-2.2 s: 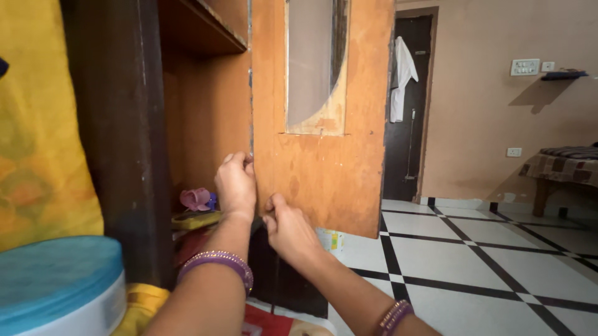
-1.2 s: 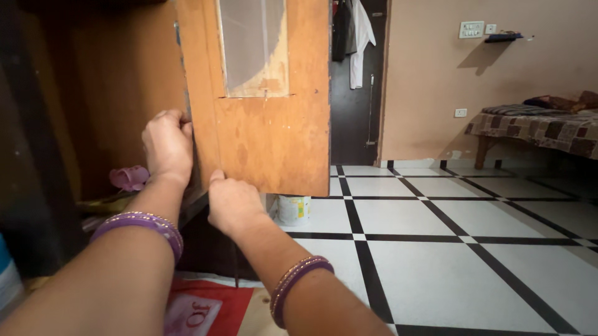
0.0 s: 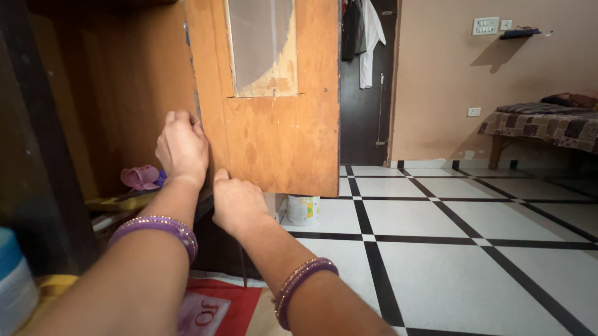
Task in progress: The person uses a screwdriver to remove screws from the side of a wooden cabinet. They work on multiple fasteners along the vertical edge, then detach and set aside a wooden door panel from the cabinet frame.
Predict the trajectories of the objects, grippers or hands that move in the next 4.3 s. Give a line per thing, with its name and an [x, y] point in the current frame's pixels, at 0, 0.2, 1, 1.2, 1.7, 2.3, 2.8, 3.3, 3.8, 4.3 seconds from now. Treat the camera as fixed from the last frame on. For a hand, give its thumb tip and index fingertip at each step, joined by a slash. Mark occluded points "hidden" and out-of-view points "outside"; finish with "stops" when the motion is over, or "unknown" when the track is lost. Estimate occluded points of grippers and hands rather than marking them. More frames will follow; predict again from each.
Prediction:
black-handled screwdriver: [242, 254] [240, 252] [200, 111] [154, 59] outside [63, 39] [78, 48] [78, 48] stops
wooden cabinet door with glass pane: [267, 86] [266, 84] [247, 43] stops
left hand: [197, 123]/[195, 125] [195, 125]/[195, 122] [169, 126]/[159, 111] [149, 114]/[135, 86] [154, 71]/[147, 58] [129, 80]/[136, 66] [126, 75]/[129, 67] [130, 74]/[128, 67] [149, 85]/[140, 80] [140, 79]/[132, 73]
right hand: [224, 208]/[226, 186] [227, 210]/[228, 187] [179, 78]/[202, 57] [127, 14]/outside [78, 22]/outside [67, 54]/[73, 39] [82, 62]/[91, 55] [82, 59]/[83, 54] [86, 63]/[98, 61] [87, 68]/[100, 64]

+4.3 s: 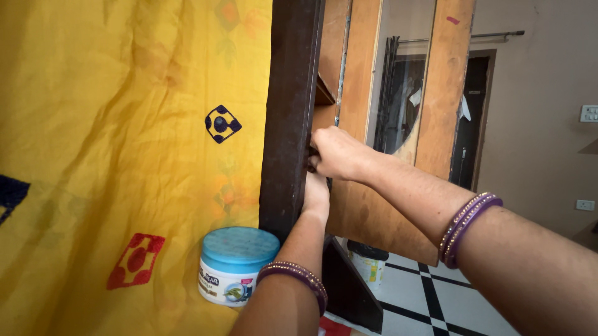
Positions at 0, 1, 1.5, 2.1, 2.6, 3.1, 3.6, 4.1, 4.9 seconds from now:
left hand: [315, 157]/[307, 151] [301, 156]/[308, 148] [293, 152]/[302, 137] [303, 153]/[303, 145] [314, 161]/[308, 156] [309, 158]/[300, 152] [314, 161]/[305, 159] [313, 157]/[306, 153] [321, 156]/[314, 147]
right hand: [316, 160]/[320, 158] [314, 165]/[311, 156] [309, 160]/[316, 151] [309, 158]/[306, 146] [312, 158]/[308, 149] [308, 159]/[315, 154] [309, 158]/[314, 155] [310, 158]/[310, 152] [316, 165]/[306, 150]

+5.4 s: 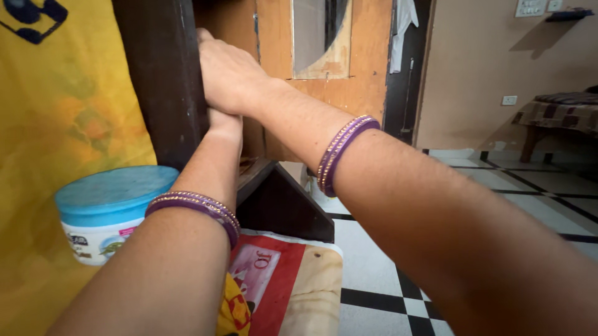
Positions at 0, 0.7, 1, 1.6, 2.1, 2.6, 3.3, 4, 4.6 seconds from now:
left hand: [229, 62]/[216, 50] [227, 78]/[216, 64] [218, 70]/[210, 72] [221, 76]/[211, 73] [222, 84]/[213, 76] [217, 106]/[214, 84] [224, 100]/[215, 89] [227, 91]/[218, 91] [230, 102]/[222, 98]
right hand: [183, 74]/[181, 57] [183, 67]/[183, 47] [170, 68]/[174, 49] [185, 82]/[171, 46] [183, 78]/[186, 61] [190, 73]/[191, 53] [194, 74]/[193, 53] [185, 76]/[183, 64] [177, 74]/[171, 61]

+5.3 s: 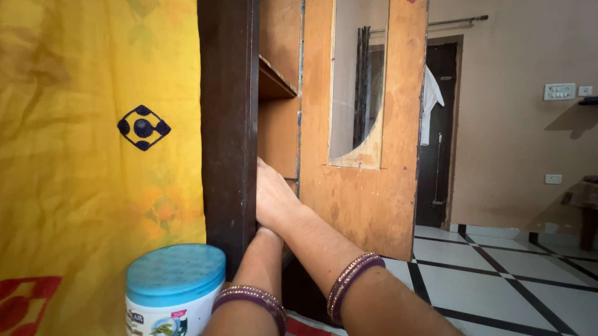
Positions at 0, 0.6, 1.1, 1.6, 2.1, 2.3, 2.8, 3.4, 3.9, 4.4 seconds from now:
black-handled screwdriver: hidden hidden hidden [285, 155] [274, 143] [267, 145] [265, 149] [265, 151] [262, 165] hidden
left hand: [271, 189]/[265, 182] [275, 189]/[269, 181] [285, 184]/[282, 172] [269, 175]/[269, 169] [283, 177]/[276, 167] [282, 170]/[277, 160] [283, 167]/[278, 157] [274, 166]/[274, 165] [268, 166]/[265, 162] [280, 175]/[264, 166]
right hand: [233, 182]/[224, 167] [243, 191]/[239, 178] [261, 181]/[263, 167] [273, 160]/[284, 151] [262, 151]/[277, 147] [260, 153]/[271, 147] [263, 160]/[268, 150] [263, 162]/[265, 150] [266, 167]/[265, 158] [263, 175]/[253, 160]

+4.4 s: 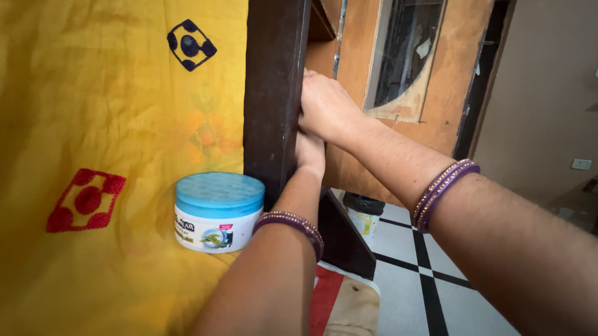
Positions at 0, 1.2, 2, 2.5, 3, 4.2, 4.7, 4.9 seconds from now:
black-handled screwdriver: hidden hidden hidden [312, 88] [331, 127] [332, 232] [281, 272] [311, 273]
left hand: [311, 119]/[294, 109] [306, 115]/[292, 102] [300, 119]/[288, 105] [314, 122]/[306, 113] [288, 118]/[291, 117] [318, 151]/[317, 149] [311, 182]/[307, 176] [309, 184]/[310, 181]
right hand: [302, 109]/[294, 92] [298, 98]/[299, 84] [287, 105]/[288, 79] [303, 93]/[316, 85] [320, 119]/[328, 115] [331, 240]/[324, 226] [290, 297]/[271, 284] [283, 313]/[267, 291]

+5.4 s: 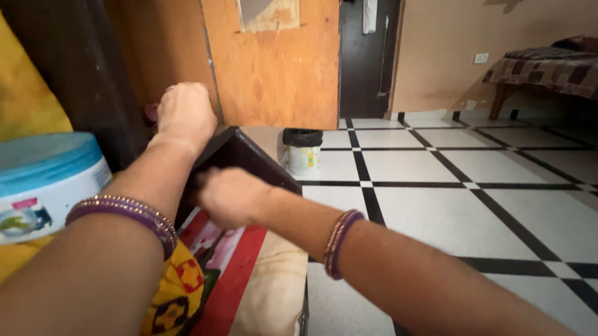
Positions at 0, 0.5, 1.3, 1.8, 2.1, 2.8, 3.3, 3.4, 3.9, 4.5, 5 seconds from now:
wooden cabinet door with glass pane: [273, 33] [273, 33] [273, 33] [265, 19] [260, 25] [260, 23] [261, 25] [261, 24] [261, 21] stops
left hand: [200, 108]/[201, 103] [192, 57]/[192, 60] [191, 56]/[194, 44] [197, 59]/[198, 52] [194, 60]/[196, 57] [198, 61]/[191, 61] [197, 61]/[198, 56] [195, 59]/[196, 57] [193, 62]/[192, 55] stops
right hand: [215, 217]/[206, 207] [224, 96]/[215, 79] [239, 117]/[249, 124] [248, 106]/[253, 122] [251, 110]/[257, 128] [251, 112]/[254, 129] stops

